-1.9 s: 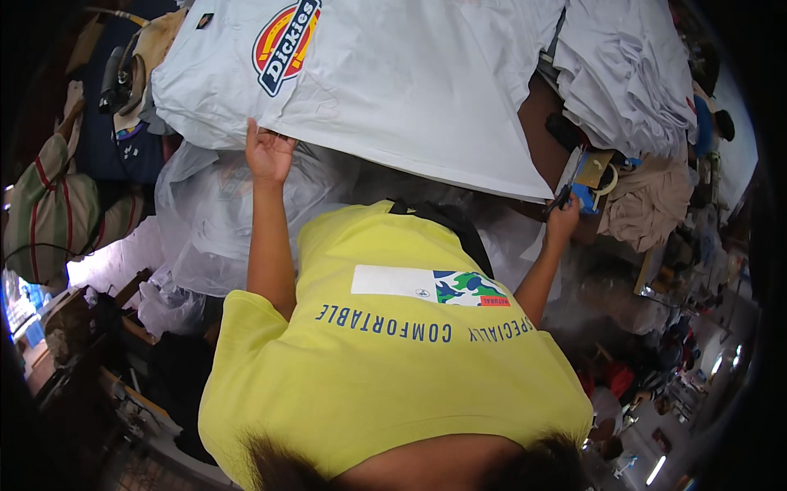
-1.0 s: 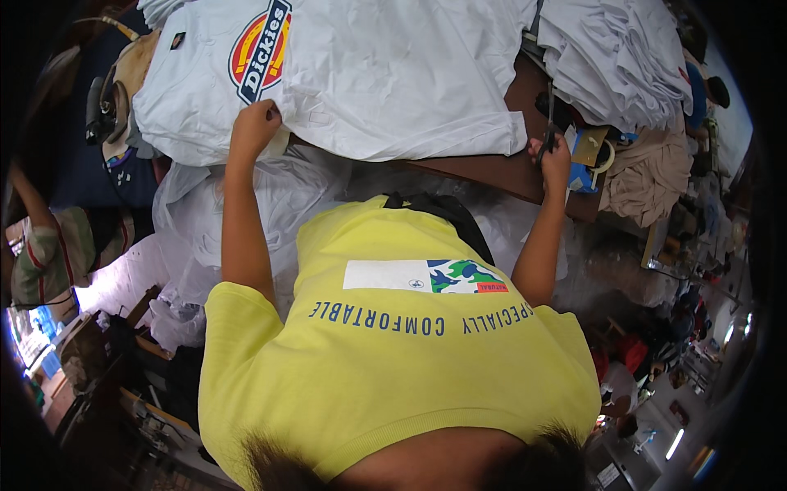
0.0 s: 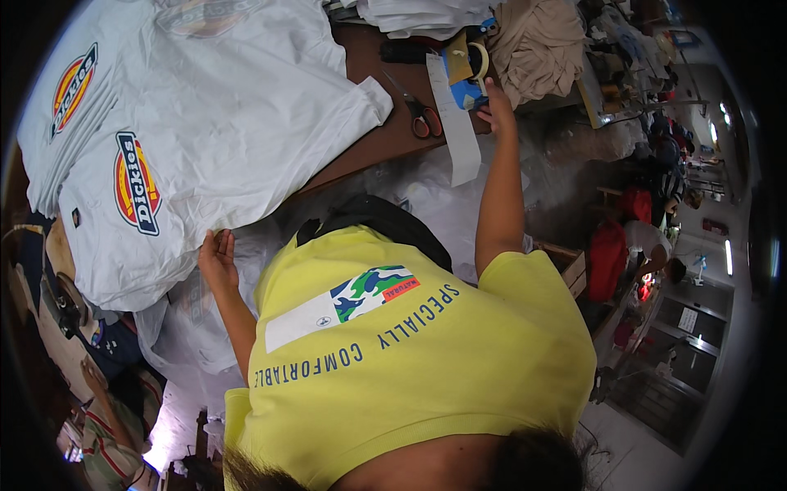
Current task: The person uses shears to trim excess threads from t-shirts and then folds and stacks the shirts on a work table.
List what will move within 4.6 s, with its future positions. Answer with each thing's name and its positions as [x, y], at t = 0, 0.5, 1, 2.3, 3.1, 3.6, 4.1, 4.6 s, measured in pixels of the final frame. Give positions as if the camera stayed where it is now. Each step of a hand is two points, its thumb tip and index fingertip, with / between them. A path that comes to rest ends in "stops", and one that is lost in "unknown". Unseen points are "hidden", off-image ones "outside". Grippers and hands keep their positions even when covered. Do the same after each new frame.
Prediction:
white t-shirt: [252, 110] [247, 112] [251, 120] [242, 130] [239, 129] [220, 101] [226, 83] [223, 88]
left hand: [207, 232]/[214, 229] [207, 234]/[214, 232] [209, 235]/[215, 233] [215, 231]/[219, 230] [199, 250]/[191, 244] [137, 203]/[131, 192] [171, 173]/[165, 158] [187, 206]/[185, 197]
right hand: [486, 80]/[485, 88] [492, 92]/[488, 91] [484, 100]/[486, 102] [238, 209]/[234, 187] [362, 134]/[358, 123] [320, 75]/[315, 58] [263, 96]/[258, 77] [328, 81]/[325, 73]

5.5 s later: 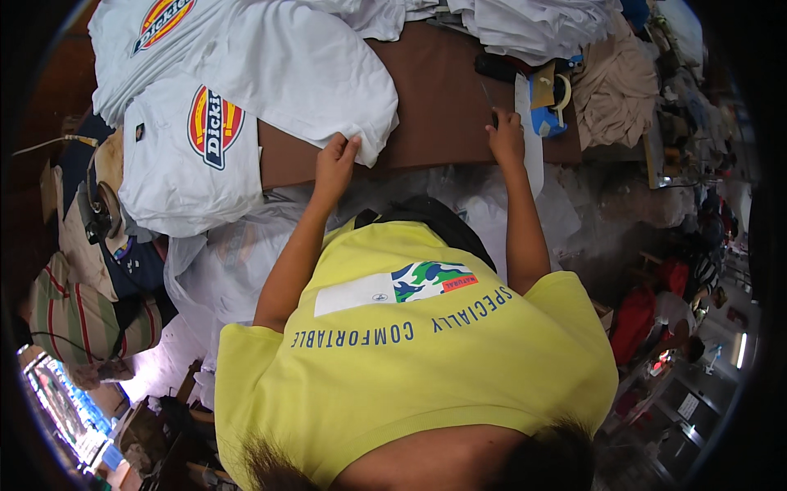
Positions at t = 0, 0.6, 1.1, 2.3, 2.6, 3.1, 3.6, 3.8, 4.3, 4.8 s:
black-handled shears: [494, 115] [497, 135] [442, 135] [402, 156] [405, 158] [409, 160] [403, 153] [402, 153] [417, 157] [409, 152]
left hand: [358, 138]/[359, 139] [376, 165]/[369, 151] [364, 124]/[357, 108] [370, 148]/[370, 135] [372, 147]/[370, 135] [374, 145]/[370, 133] [372, 148]/[369, 129] [374, 145]/[368, 126] [374, 142]/[359, 117] [375, 145]/[359, 116]
right hand: [489, 124]/[494, 110] [497, 149]/[505, 129] [438, 149]/[443, 121] [407, 192]/[418, 152] [407, 194]/[415, 157] [412, 189]/[418, 158] [402, 192]/[412, 149] [405, 191]/[414, 155] [421, 189]/[428, 154] [409, 188]/[414, 147]

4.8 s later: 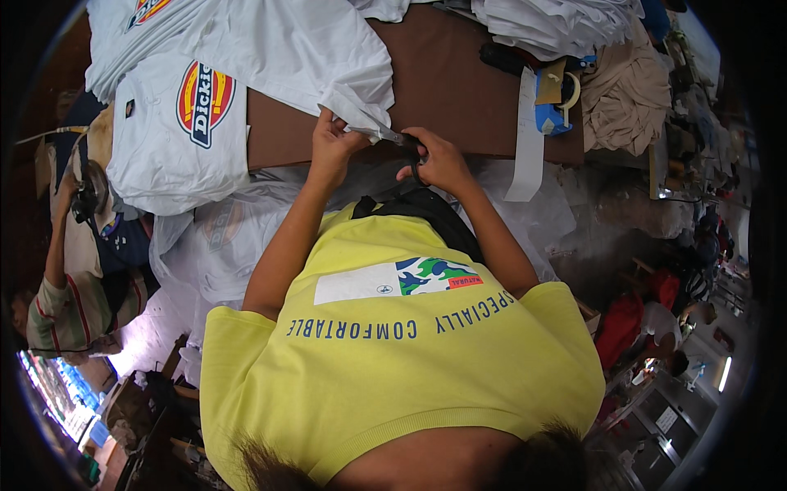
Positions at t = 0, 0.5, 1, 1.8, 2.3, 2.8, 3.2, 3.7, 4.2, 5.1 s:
left hand: [366, 130]/[351, 98] [368, 134]/[354, 98] [371, 134]/[355, 99] [369, 131]/[352, 98] [372, 134]/[355, 100] [369, 132]/[335, 94] [373, 133]/[337, 93] [371, 131]/[337, 92] [368, 126]/[335, 88] [368, 124]/[326, 85]
right hand: [399, 177]/[408, 134] [398, 182]/[408, 138] [404, 181]/[416, 142] [406, 182]/[418, 145] [405, 178]/[414, 141] [403, 178]/[417, 140] [401, 177]/[413, 138] [399, 176]/[414, 133] [407, 177]/[422, 141] [404, 172]/[418, 132]

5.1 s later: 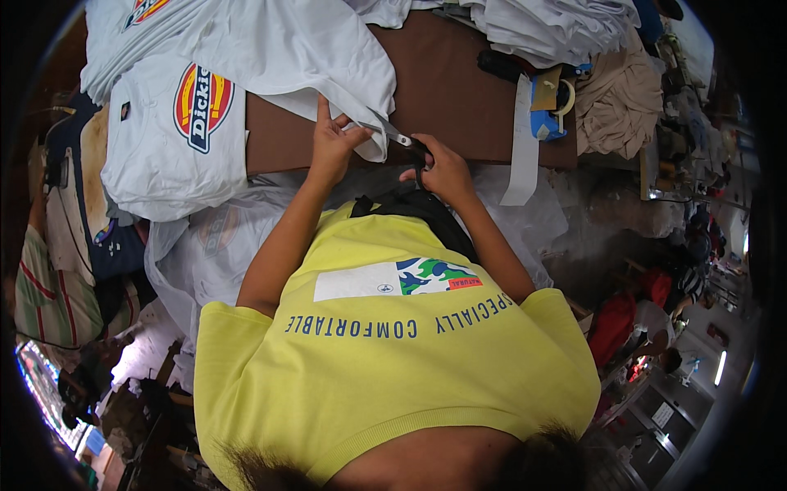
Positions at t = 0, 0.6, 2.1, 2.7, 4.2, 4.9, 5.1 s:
white t-shirt: [314, 56] [314, 61] [313, 60] [311, 61] [298, 55] stops
black-handled shears: [407, 144] [411, 151] [409, 148] [401, 142] [380, 123] [373, 118] [359, 109]
left hand: [369, 131]/[327, 90] [366, 129]/[348, 102] [358, 124]/[342, 97] [350, 120]/[332, 93] [333, 109]/[317, 81] [321, 103]/[304, 75] [323, 104]/[307, 74]
right hand: [403, 178]/[417, 139] [403, 182]/[419, 147] [405, 175]/[416, 143] [400, 171]/[410, 137] [379, 156]/[391, 122] [372, 150]/[385, 115] [361, 142]/[374, 104]

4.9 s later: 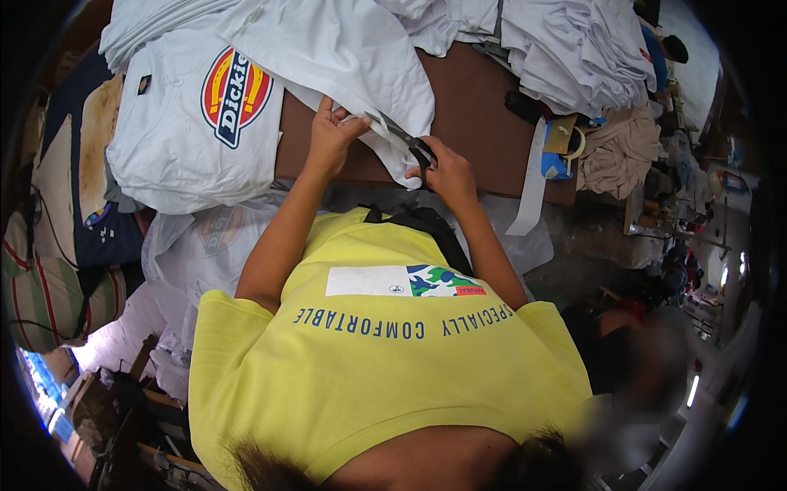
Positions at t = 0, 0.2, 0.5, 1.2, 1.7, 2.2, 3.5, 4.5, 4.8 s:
white t-shirt: [350, 64] [351, 62] [351, 61] [349, 57] [350, 53] [348, 52] [346, 51] stops
black-handled shears: [412, 142] [402, 132] [407, 138] [400, 128] [399, 125] [394, 119] [385, 109] [370, 102] [378, 110]
left hand: [368, 119]/[352, 87] [370, 121]/[355, 86] [366, 114]/[347, 81] [361, 108]/[339, 73] [356, 101]/[332, 70] [360, 106]/[336, 71] [362, 111]/[338, 73] [341, 94]/[323, 61] [337, 90]/[317, 59]
right hand: [407, 173]/[423, 142] [399, 164]/[417, 130] [402, 170]/[419, 140] [395, 160]/[414, 129] [392, 154]/[410, 126] [388, 150]/[406, 119] [378, 140]/[398, 109] [365, 142]/[387, 103] [373, 139]/[390, 113]

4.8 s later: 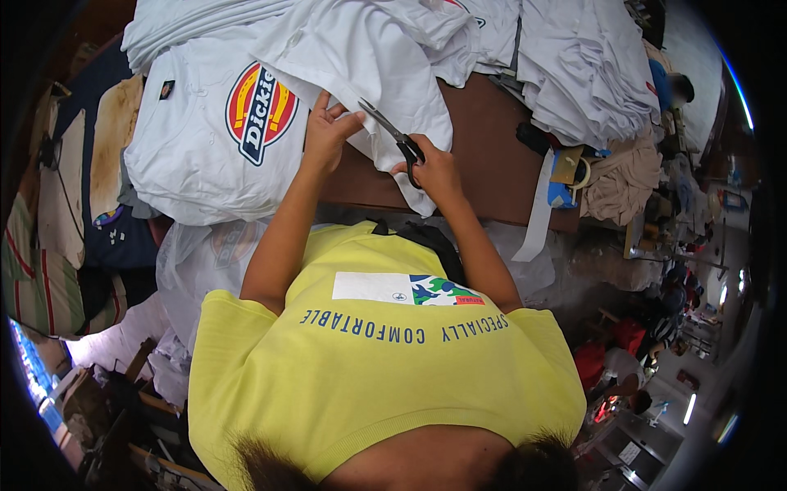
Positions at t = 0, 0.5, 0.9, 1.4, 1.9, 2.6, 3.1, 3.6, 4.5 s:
white t-shirt: [369, 74] [369, 71] [369, 71] [368, 70] [367, 68] [363, 65] [364, 63] [362, 60] [364, 55]
black-handled shears: [400, 139] [391, 129] [390, 126] [391, 128] [388, 123] [379, 112] [376, 110] [373, 106] [358, 91]
left hand: [363, 117]/[344, 84] [363, 116]/[341, 82] [365, 121]/[344, 87] [353, 108]/[329, 80] [351, 100]/[330, 75] [342, 95]/[329, 72] [336, 88]/[319, 66] stops
right hand: [394, 166]/[411, 142] [383, 163]/[403, 131] [382, 162]/[404, 128] [385, 159]/[404, 132] [380, 154]/[400, 129] [373, 144]/[392, 113] [370, 142]/[390, 111] [367, 137]/[386, 111] [356, 124]/[374, 94]

